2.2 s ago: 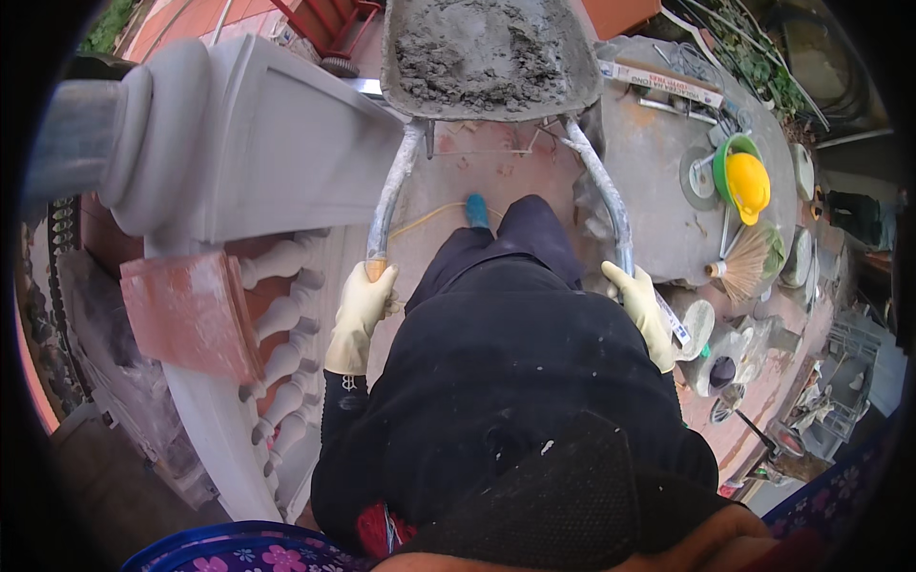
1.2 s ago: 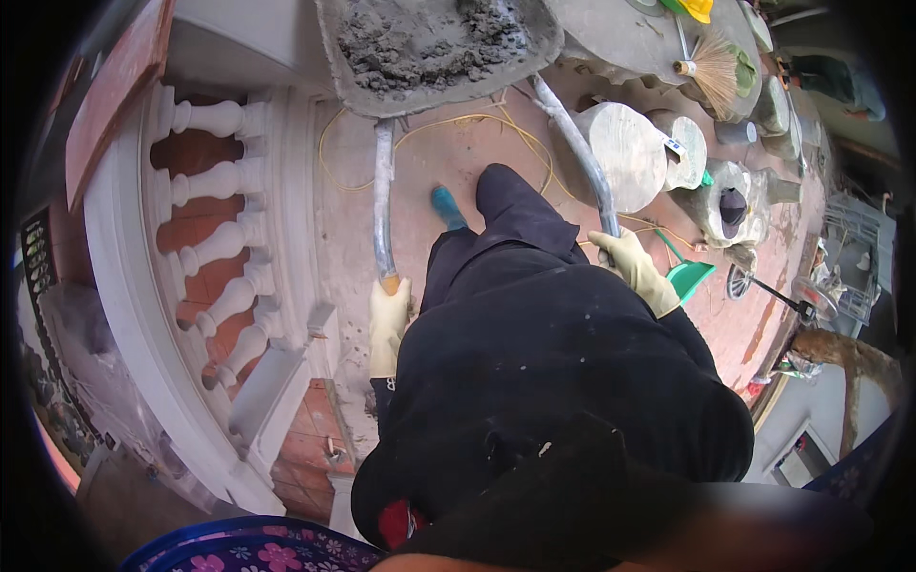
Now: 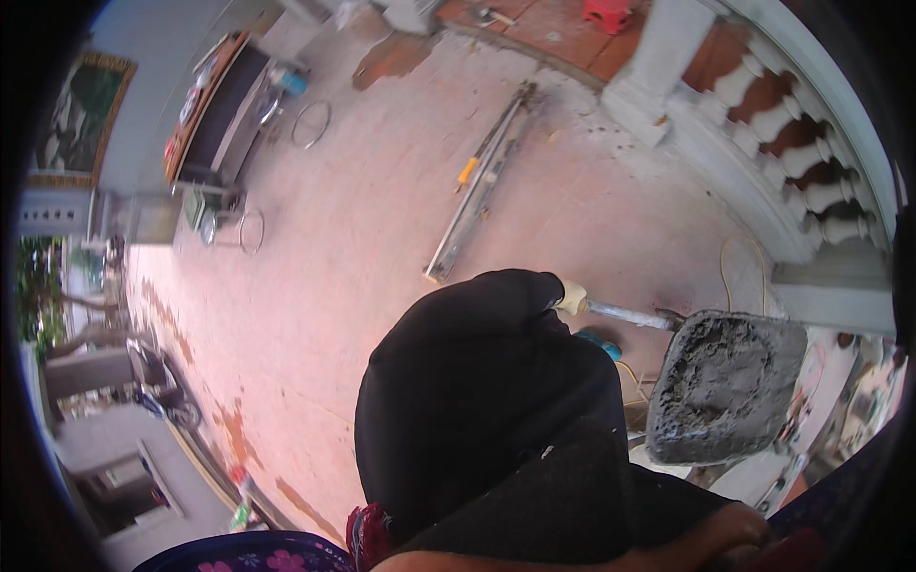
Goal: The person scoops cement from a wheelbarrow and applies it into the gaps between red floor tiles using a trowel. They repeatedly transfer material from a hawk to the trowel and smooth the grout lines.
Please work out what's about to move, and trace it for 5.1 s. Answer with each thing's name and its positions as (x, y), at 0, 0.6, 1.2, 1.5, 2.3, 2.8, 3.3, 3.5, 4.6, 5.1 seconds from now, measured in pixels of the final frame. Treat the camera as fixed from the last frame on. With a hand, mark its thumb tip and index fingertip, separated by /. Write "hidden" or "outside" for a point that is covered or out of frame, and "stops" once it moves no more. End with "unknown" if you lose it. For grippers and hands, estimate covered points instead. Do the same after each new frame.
wheelbarrow with cement: (723, 386) (650, 371) (647, 382) (671, 373) (688, 355) (727, 307) hidden hidden hidden (741, 310)
left hand: (569, 315)/(569, 308) (478, 284)/(481, 279) (467, 279)/(466, 277) (468, 304)/(469, 300) (469, 358)/(465, 357) (497, 302)/(492, 299) (383, 291)/(389, 284) (326, 318)/(330, 315) (214, 322)/(227, 310) (193, 230)/(217, 222)
right hand: (625, 396)/(624, 403) (478, 431)/(477, 437) (427, 400)/(423, 401) (466, 421)/(461, 421) (494, 457)/(487, 458) (543, 325)/(545, 331) (414, 248)/(427, 244) (391, 263)/(405, 257) (190, 321)/(197, 324) (340, 192)/(365, 197)

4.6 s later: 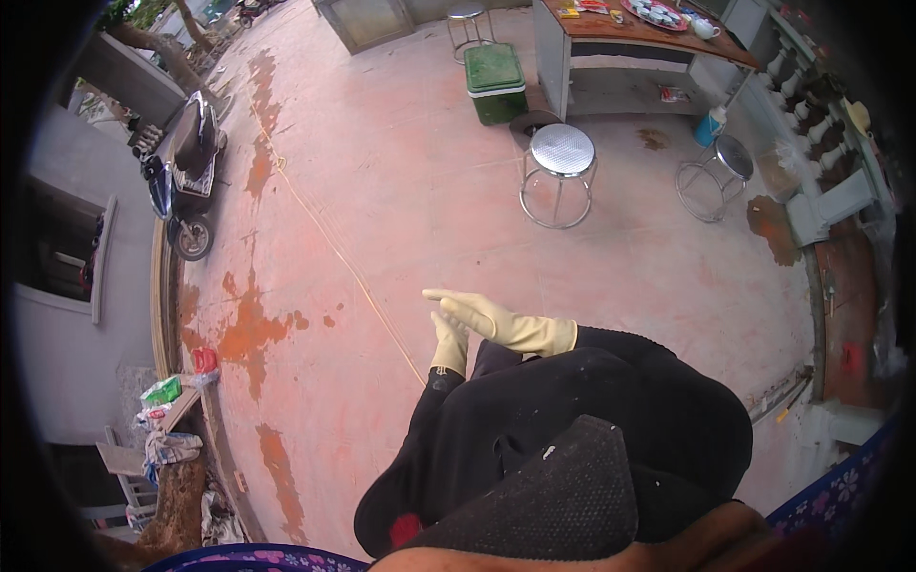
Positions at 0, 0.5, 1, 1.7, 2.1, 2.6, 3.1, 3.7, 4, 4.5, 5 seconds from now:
left hand: (449, 309)/(456, 289) (624, 223)/(646, 259) unknown
right hand: (451, 305)/(430, 294) (684, 343)/(678, 355) (714, 219)/(707, 217) (749, 270)/(742, 280) (723, 313)/(719, 321) (848, 226)/(853, 222) (800, 371)/(790, 381) (858, 355)/(853, 357) (858, 345)/(851, 348) (879, 344)/(876, 346) unknown

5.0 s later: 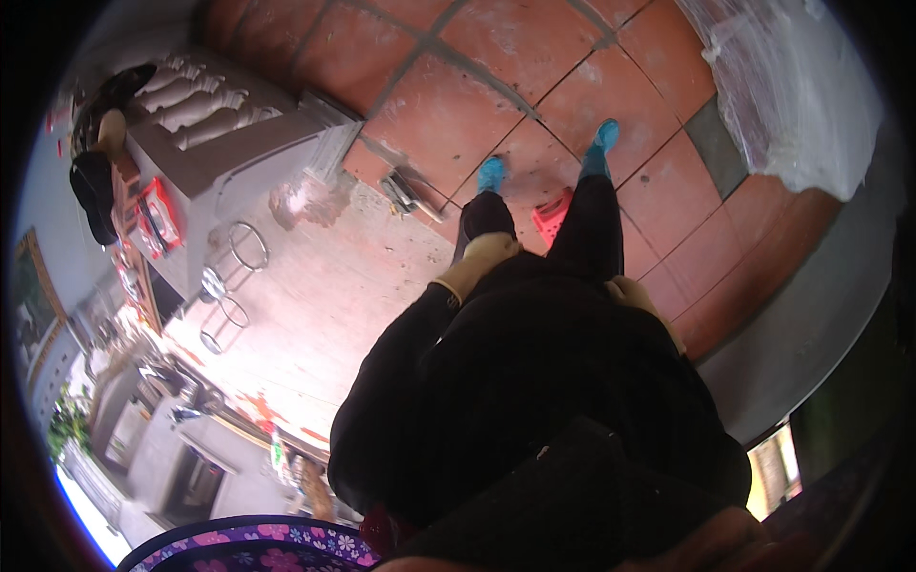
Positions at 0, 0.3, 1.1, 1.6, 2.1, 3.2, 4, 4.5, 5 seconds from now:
small red plastic stool: (552, 217) (552, 217) (567, 234) (574, 221) hidden hidden hidden hidden hidden
pointed trowel with wooden handle: (411, 197) (411, 197) (411, 197) (411, 197) (411, 197) (413, 200) (521, 163) (530, 171) (518, 180)
rectangular mortar hawk: (398, 193) (398, 193) (398, 193) (398, 193) (398, 193) (398, 193) (409, 190) (412, 194) (446, 204)
left hand: (519, 241)/(506, 246) (571, 293)/(573, 297) (527, 201)/(517, 188) (538, 224)/(522, 208) (448, 257)/(436, 259) (449, 201)/(445, 206) (412, 194)/(406, 209) (419, 185)/(389, 206) (468, 200)/(447, 224)
right hand: (603, 279)/(607, 284) (635, 270)/(630, 272) (566, 257)/(545, 240) (579, 249)/(559, 244) (577, 226)/(565, 227) (479, 192)/(472, 183) (536, 177)/(537, 174) (550, 186)/(549, 182) (540, 192)/(540, 191)

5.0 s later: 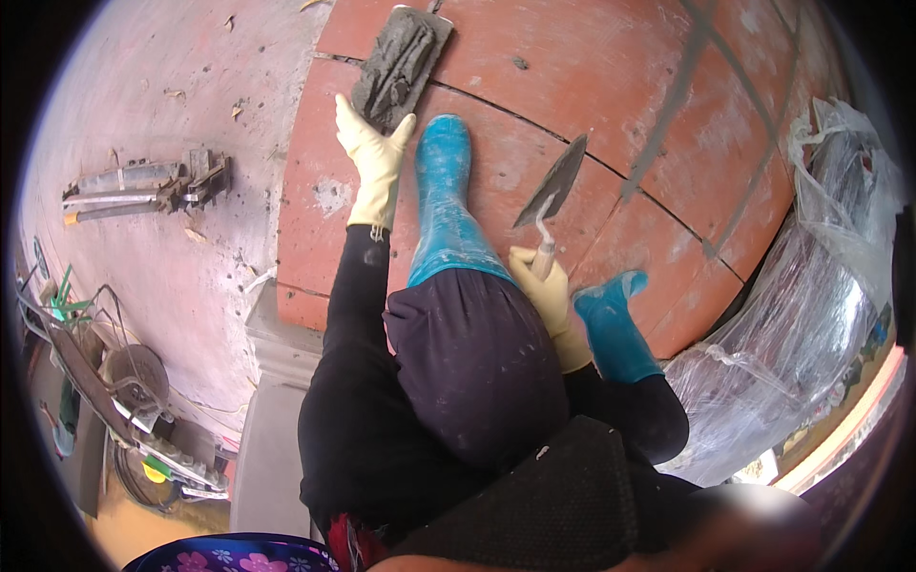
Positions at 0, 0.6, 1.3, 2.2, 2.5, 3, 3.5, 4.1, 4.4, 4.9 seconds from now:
pointed trowel with wooden handle: (544, 217) (461, 47) (557, 69) (799, 285) (715, 266) (805, 327) (798, 286) (782, 280) (786, 295) (756, 327)
rectangular mortar hawk: (399, 69) (403, 67) (459, 99) (890, 309) (802, 159) (839, 347) (801, 360) (786, 394) (783, 401) (705, 488)
left hand: (407, 113)/(334, 93) (352, 41)/(359, 60) (365, 58)/(436, 46) unknown
right hand: (515, 258)/(513, 253) (423, 86)/(422, 79) (493, 116)/(491, 107) (782, 314)/(771, 281) (698, 294)/(686, 274) (745, 370)/(791, 393) (753, 348)/(799, 360) (719, 345)/(769, 324) (713, 362)/(758, 326) (713, 349)/(740, 320)

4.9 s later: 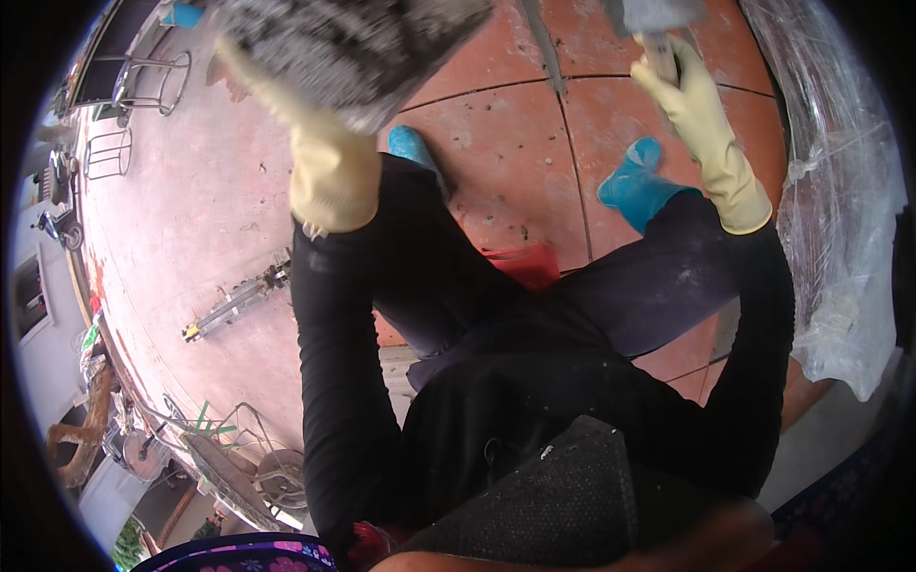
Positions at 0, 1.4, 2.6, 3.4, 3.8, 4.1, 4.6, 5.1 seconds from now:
pointed trowel with wooden handle: (653, 26) (577, 148) (569, 121) (582, 133) (570, 132) (584, 129) (567, 124) (581, 159)
rectangular mortar hawk: (358, 43) (220, 180) (230, 185) (250, 153) (259, 140) (266, 139) (278, 124) (293, 109)
left hand: (210, 64)/outside (183, 137)/(182, 84) (210, 111)/(191, 106) (197, 87)/(210, 57) (199, 126)/(211, 66) (182, 137)/(214, 65) (192, 115)/(242, 33) (184, 101)/(241, 22)
right hand: (634, 73)/(645, 40) (597, 186)/(600, 165) (580, 152)/(588, 133) (583, 171)/(596, 154) (575, 162)/(588, 141) (585, 160)/(599, 145) (577, 156)/(585, 131) (587, 195)/(598, 169)

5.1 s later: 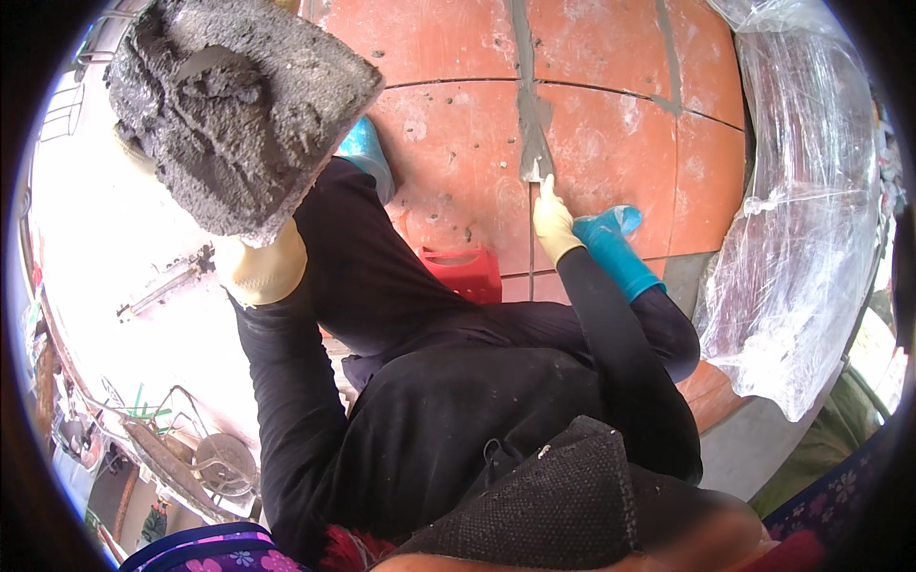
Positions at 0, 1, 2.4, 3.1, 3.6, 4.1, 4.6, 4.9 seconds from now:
pointed trowel with wooden handle: (535, 162) (541, 126) (535, 146) (542, 177) (513, 126) (535, 105) (537, 175) (545, 134)
rectangular mortar hawk: (240, 114) (230, 134) (236, 104) (241, 106) (239, 98) (219, 113) (229, 109) (227, 109)
left hand: (104, 119)/outside (90, 138)/outside (95, 104)/outside (100, 99)/outside unknown
right hand: (536, 199)/(551, 174) (545, 157)/(549, 136) (543, 171)/(548, 160) (548, 205)/(553, 190) (521, 158)/(528, 136) (540, 132)/(548, 116) (542, 201)/(550, 187) (548, 163)/(556, 153)

